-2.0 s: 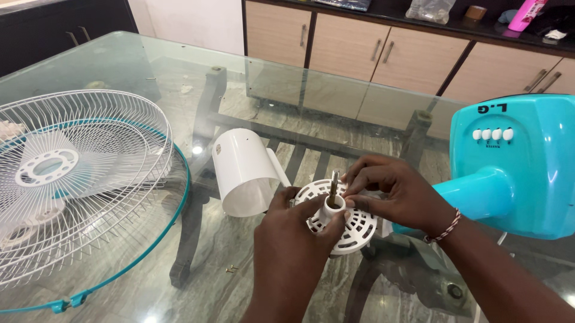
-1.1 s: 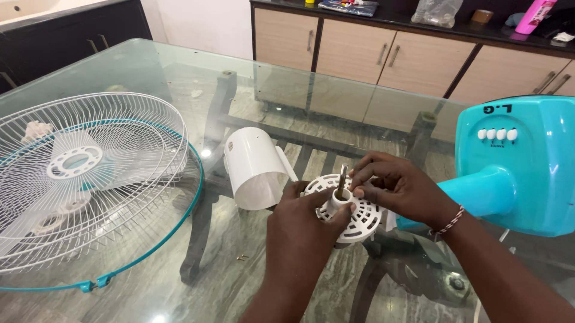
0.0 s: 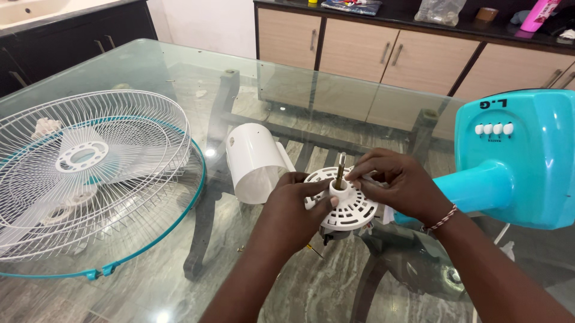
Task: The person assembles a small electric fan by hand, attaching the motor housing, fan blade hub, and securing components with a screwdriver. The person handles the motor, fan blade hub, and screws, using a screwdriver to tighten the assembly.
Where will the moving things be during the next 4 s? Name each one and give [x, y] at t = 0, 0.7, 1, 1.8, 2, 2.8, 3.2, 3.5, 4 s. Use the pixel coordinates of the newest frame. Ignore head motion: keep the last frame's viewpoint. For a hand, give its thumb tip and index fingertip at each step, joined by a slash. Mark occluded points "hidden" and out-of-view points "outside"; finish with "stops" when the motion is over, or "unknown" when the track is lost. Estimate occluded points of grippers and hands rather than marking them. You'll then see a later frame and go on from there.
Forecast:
round white slotted motor cover: [341, 199] [340, 199] [340, 192] [340, 190] stops
small metal screw: [348, 181] [348, 177] [362, 166] [362, 165] [362, 165] [363, 167] [360, 158] [345, 181] [340, 192]
left hand: [336, 199]/[326, 183] [344, 205]/[332, 176] [343, 195]/[331, 174] [342, 192]/[331, 172] [343, 192]/[331, 173] [343, 190]/[329, 175] [342, 191]/[329, 177] [342, 189]/[329, 174] [340, 188]/[327, 172]
right hand: [361, 186]/[351, 178] [359, 176]/[350, 173] [365, 163]/[359, 163] [369, 163]/[360, 159] [368, 162]/[361, 159] [368, 163]/[361, 158] [365, 160]/[360, 153] [351, 182]/[349, 175] [346, 196]/[346, 183]

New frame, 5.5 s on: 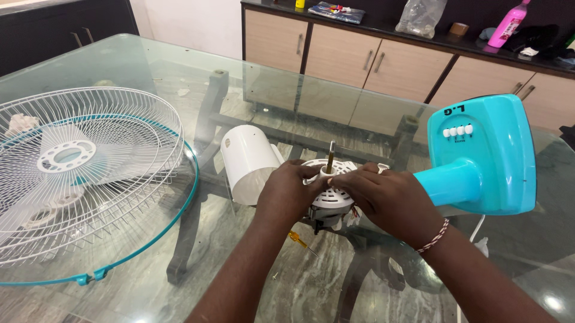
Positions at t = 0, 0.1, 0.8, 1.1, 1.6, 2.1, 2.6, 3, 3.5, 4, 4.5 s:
teal fan stand with motor: [449, 182] [449, 182] [448, 184] [446, 185] [449, 190] [450, 191] [465, 179] [455, 188] [451, 188] stops
yellow-handled screwdriver: [300, 241] [300, 241] [300, 241] [300, 241] [300, 241] [290, 238] [382, 178] [362, 151] [357, 152] [353, 150] [343, 149]
right hand: [350, 194]/[331, 180] [344, 191]/[336, 178] [349, 191]/[342, 163] [356, 202]/[354, 182] [322, 249]/[318, 241] [293, 251]/[296, 238] [374, 186]/[366, 179] [357, 159]/[353, 148] [348, 160]/[346, 148] [345, 160]/[345, 147] [335, 157]/[340, 102]

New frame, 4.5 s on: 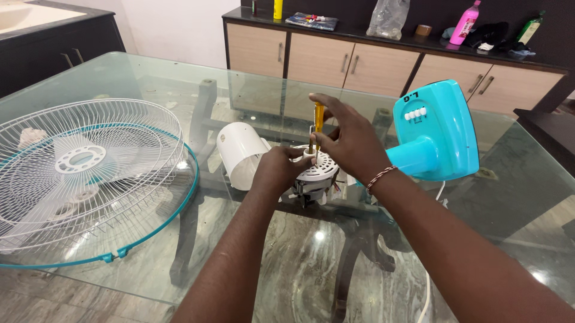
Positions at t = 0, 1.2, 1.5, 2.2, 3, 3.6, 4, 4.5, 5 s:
right hand: [312, 135]/[312, 91] [317, 112]/[319, 101] [314, 113]/[318, 103] [310, 125]/[311, 107] [308, 123]/[310, 108] [308, 119]/[308, 103] [312, 116]/[317, 107] [314, 122]/[318, 108] [316, 113]/[318, 102]

